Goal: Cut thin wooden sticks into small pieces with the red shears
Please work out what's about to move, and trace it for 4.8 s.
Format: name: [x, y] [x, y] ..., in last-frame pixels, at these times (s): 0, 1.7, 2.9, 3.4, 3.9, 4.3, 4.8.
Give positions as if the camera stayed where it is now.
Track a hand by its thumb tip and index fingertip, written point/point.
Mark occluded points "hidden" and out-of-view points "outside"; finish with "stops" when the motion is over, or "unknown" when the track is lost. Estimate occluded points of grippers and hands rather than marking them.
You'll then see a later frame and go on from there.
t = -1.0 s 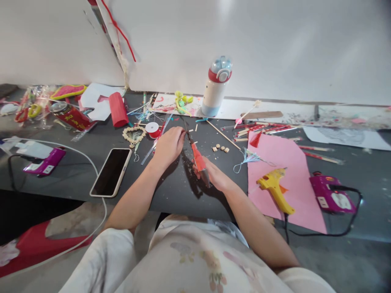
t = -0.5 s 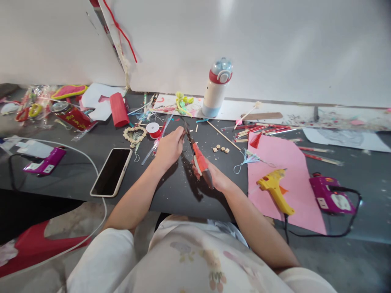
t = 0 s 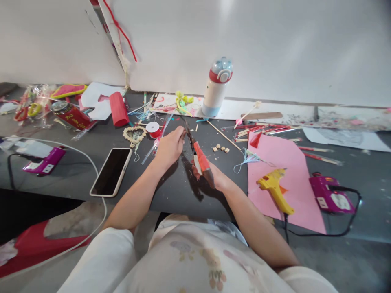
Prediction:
red shears: [197, 151] [225, 139] [197, 148] [195, 150] [197, 147] stops
thin wooden stick: [185, 130] [192, 143] [197, 129] stops
left hand: [183, 135]/[184, 139] [192, 137]/[191, 138] [209, 147]/[204, 152] [206, 149]/[200, 153] [207, 148]/[201, 149] stops
right hand: [193, 160]/[196, 167] [231, 139]/[215, 150] [196, 159]/[191, 156] [191, 164]/[186, 157] [193, 159]/[187, 158] [193, 160]/[188, 164] [193, 161]/[191, 160]

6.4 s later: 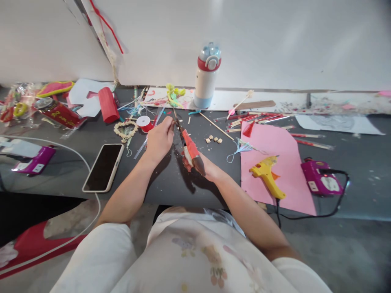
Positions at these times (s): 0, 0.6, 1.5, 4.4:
right hand: [185, 154]/[185, 160] [185, 155]/[185, 158] [200, 145]/[183, 157] unknown

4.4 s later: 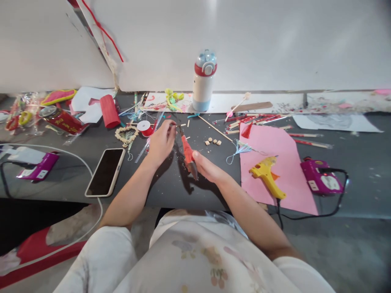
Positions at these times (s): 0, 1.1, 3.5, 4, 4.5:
left hand: [177, 126]/[177, 127] [176, 128]/[176, 136] [196, 143]/[192, 142] [195, 142]/[192, 142] [176, 127]/[177, 125]

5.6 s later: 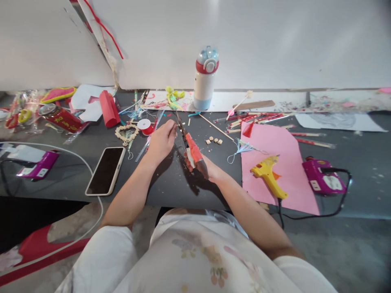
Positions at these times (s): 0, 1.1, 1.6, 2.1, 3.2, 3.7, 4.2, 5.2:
left hand: [178, 127]/[176, 134] [178, 128]/[177, 136] [177, 125]/[178, 132] [197, 143]/[196, 140] [198, 144]/[193, 144] [177, 124]/[178, 122] [178, 126]/[178, 128] [176, 124]/[175, 134]
right hand: [185, 154]/[190, 161] [200, 149]/[187, 161] [193, 156]/[188, 160] unknown

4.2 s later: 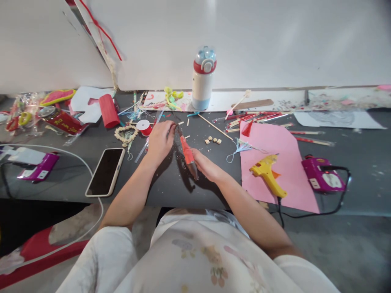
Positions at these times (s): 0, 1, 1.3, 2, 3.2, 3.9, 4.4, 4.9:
left hand: [176, 126]/[177, 129] [174, 124]/[173, 135] [173, 123]/[172, 133] [177, 125]/[175, 135] [175, 126]/[175, 133] [199, 144]/[193, 141] [197, 144]/[191, 143] [185, 129]/[189, 133]

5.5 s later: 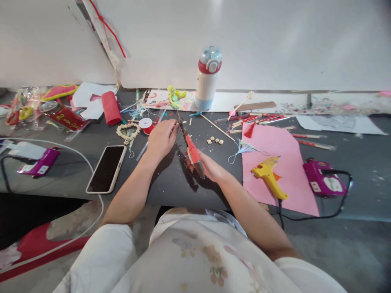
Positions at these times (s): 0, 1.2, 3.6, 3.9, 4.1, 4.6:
left hand: [178, 126]/[179, 129] [177, 126]/[175, 135] [181, 126]/[189, 137] [178, 125]/[178, 130] [177, 125]/[177, 134] [177, 124]/[175, 136]

